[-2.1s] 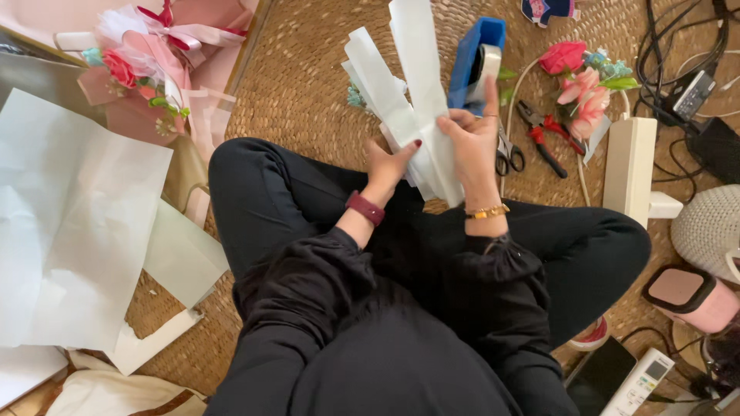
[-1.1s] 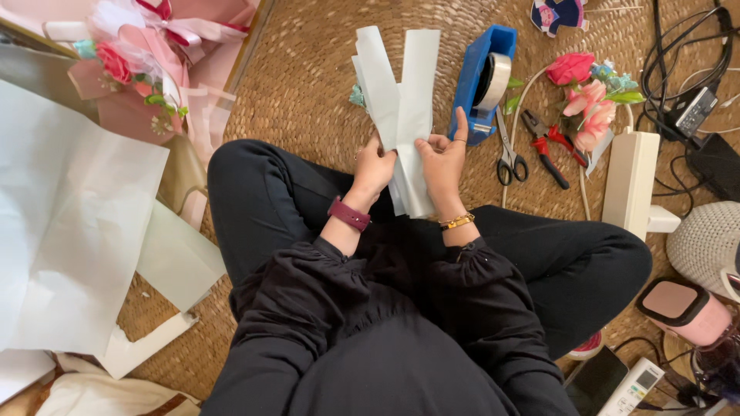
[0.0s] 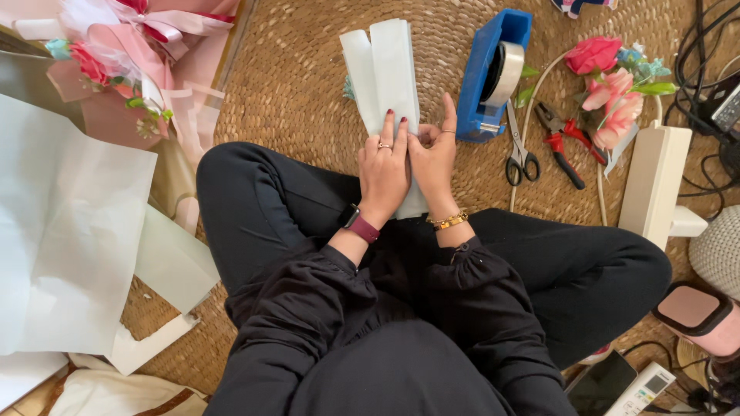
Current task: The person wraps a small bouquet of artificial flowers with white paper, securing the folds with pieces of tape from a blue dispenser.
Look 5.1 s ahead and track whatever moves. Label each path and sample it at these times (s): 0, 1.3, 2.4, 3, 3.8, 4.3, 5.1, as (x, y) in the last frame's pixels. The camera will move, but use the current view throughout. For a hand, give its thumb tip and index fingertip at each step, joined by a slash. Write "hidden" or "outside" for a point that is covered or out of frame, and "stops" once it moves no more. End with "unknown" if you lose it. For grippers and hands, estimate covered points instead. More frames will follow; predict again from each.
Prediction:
left hand: (408, 151)/(409, 121) (404, 154)/(398, 126) (397, 144)/(400, 111) (401, 115)/(402, 82) (403, 147)/(401, 110) (411, 182)/(392, 122) (407, 185)/(387, 121)
right hand: (411, 138)/(452, 98) (408, 133)/(455, 97) (406, 134)/(445, 97) (411, 134)/(448, 99) (410, 133)/(450, 97) (412, 132)/(446, 104) (403, 135)/(437, 102)

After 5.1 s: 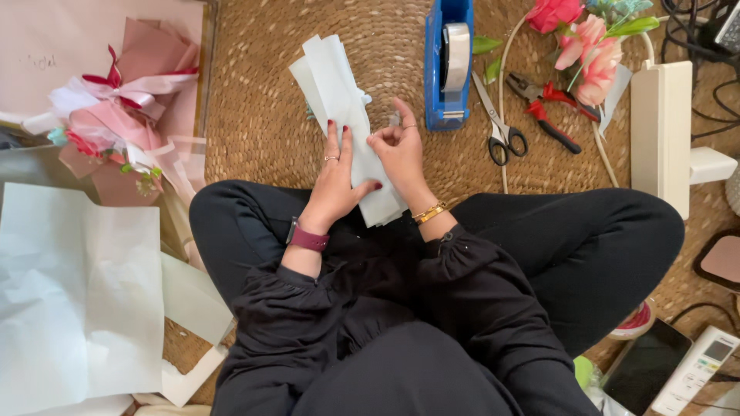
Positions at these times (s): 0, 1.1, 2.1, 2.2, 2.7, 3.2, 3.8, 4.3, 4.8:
small flower bouquet in white wrapping paper: (347, 125) (345, 125) (350, 123) (351, 122) (355, 117) (346, 120) (331, 106) (319, 198) (399, 213)
left hand: (383, 190)/(349, 133) (383, 194)/(350, 131) (387, 191)/(351, 127) (388, 190)/(350, 127) (379, 185)/(350, 127) (374, 188)/(344, 129) (369, 191)/(291, 142) (313, 256)/(238, 229) (333, 359)/(301, 327)
right hand: (371, 142)/(397, 101) (372, 140)/(396, 106) (373, 141)/(397, 117) (375, 145)/(401, 117) (381, 149)/(396, 111) (362, 166)/(395, 114) (368, 169)/(429, 98) (334, 296)/(437, 195) (349, 315)/(462, 215)

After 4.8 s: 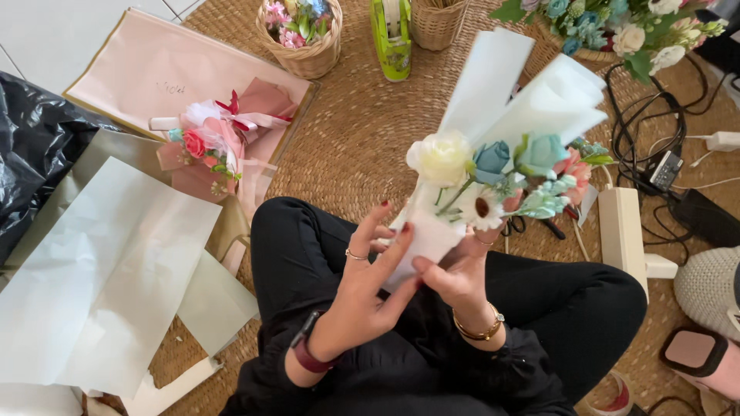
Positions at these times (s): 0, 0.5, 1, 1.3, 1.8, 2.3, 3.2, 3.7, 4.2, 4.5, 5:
small flower bouquet in white wrapping paper: (480, 179) (431, 208) (410, 225) (389, 221) (375, 203) (395, 196) (447, 180) (453, 253) (430, 275) (432, 273) (425, 247)
piece of clear tape: hidden hidden hidden hidden (445, 197) hidden hidden (596, 173) (606, 188) (587, 141) hidden
left hand: (412, 279)/(408, 236) (410, 291)/(394, 189) (400, 289)/(397, 199) (374, 194)/(366, 168) (361, 149)/(351, 136) (332, 123)/(361, 125) (444, 298)/(417, 219) (415, 321)/(413, 246) (404, 323)/(405, 259) (402, 333)/(404, 265) (396, 342)/(407, 270)
right hand: (417, 264)/(508, 202) (419, 313)/(419, 239) (438, 312)/(476, 193) (419, 305)/(474, 185) (407, 281)/(472, 189) (415, 258)/(500, 186) (443, 258)/(541, 194) (573, 273)/(636, 181) (497, 272)/(656, 195) (489, 209)/(655, 139) (505, 169)/(484, 123)

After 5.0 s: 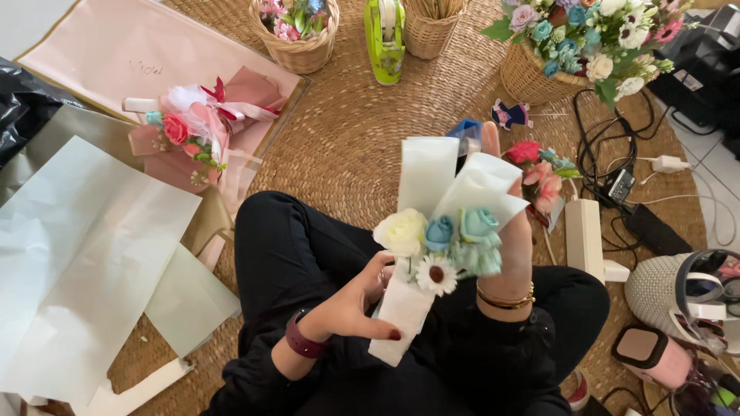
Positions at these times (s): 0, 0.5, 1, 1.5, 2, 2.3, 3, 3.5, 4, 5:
small flower bouquet in white wrapping paper: (434, 248) (425, 240) (410, 175) (429, 168) (452, 180) (434, 181) (430, 164) (388, 189) (407, 205) (399, 221)
left hand: (400, 342)/(410, 271) (414, 338)/(405, 268) (413, 283)/(370, 199) (442, 277)/(380, 194) (433, 270)/(424, 206) (434, 256)/(413, 210) (425, 267)/(392, 199) (404, 254)/(411, 224) (408, 295)/(420, 247) (395, 267)/(385, 223)
right hand: (517, 178)/(495, 134) (515, 180)/(465, 147) (489, 236)/(515, 188) (439, 275)/(491, 192) (467, 272)/(473, 199) (462, 262)/(474, 191) (418, 273)/(512, 221) (432, 286)/(510, 235) (433, 303)/(491, 252) (434, 322)/(494, 232)

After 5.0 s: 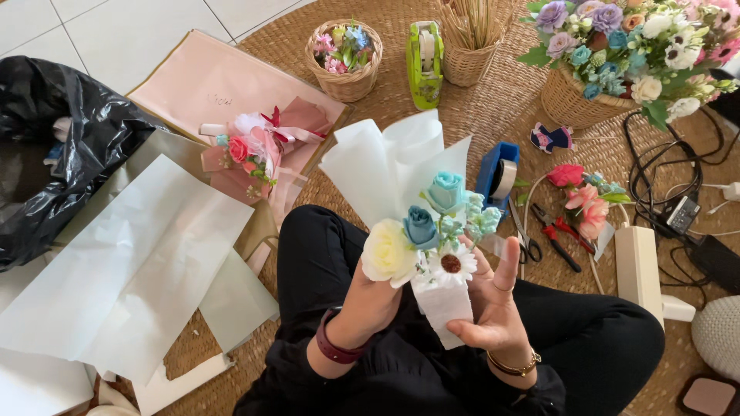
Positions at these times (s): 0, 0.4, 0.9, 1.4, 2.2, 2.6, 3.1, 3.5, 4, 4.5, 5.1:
small flower bouquet in white wrapping paper: (422, 231) (409, 226) (427, 221) (414, 225) (488, 193) (457, 187) (417, 187) (402, 212) (399, 199) (410, 192) (427, 212)
piece of clear tape: (494, 245) (496, 242) (498, 239) (491, 228) hidden hidden hidden hidden hidden hidden hidden
left hand: (417, 274)/(410, 233) (413, 246)/(408, 231) (416, 232)/(423, 222) (378, 183)/(389, 161) (475, 322)/(447, 225) (455, 322)/(440, 240) (450, 297)/(434, 231) (421, 279)/(411, 227) (414, 281)/(415, 237) (426, 255)/(408, 224) (427, 255)/(413, 223)
right hand: (453, 330)/(514, 245) (439, 320)/(501, 246) (448, 301)/(521, 240) (449, 302)/(518, 229) (479, 281)/(571, 226) (447, 313)/(568, 264) (434, 277)/(496, 260) (427, 332)/(488, 320) (421, 320)/(458, 307) (424, 294)/(447, 305) (511, 289)/(515, 259)

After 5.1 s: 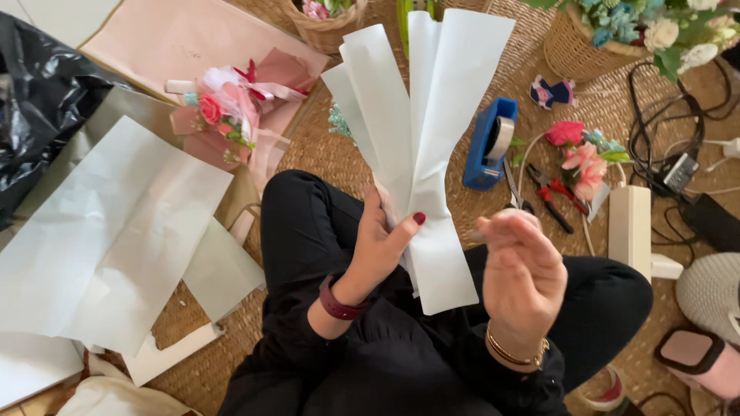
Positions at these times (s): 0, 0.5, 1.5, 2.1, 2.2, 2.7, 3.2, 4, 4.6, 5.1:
small flower bouquet in white wrapping paper: (419, 173) (455, 211) (443, 212) (440, 210) (439, 207) (440, 208) (437, 205) (431, 199) (458, 225) (461, 267)
left hand: (418, 221)/(403, 186) (443, 242)/(432, 228) (438, 244)/(435, 231) (437, 242)/(438, 231) (438, 242)/(437, 230) (434, 239)/(437, 225) (432, 238)/(434, 227) (435, 225)/(432, 213) (429, 271)/(428, 227) (427, 306)/(427, 264)
right hand: (508, 257)/(514, 225) (457, 233)/(436, 202) (430, 224)/(412, 165) (440, 221)/(418, 158) (444, 227)/(422, 157) (435, 218)/(412, 159) (432, 222)/(403, 171) (430, 223)/(422, 220) (442, 258)/(417, 215) (451, 303)/(419, 243)

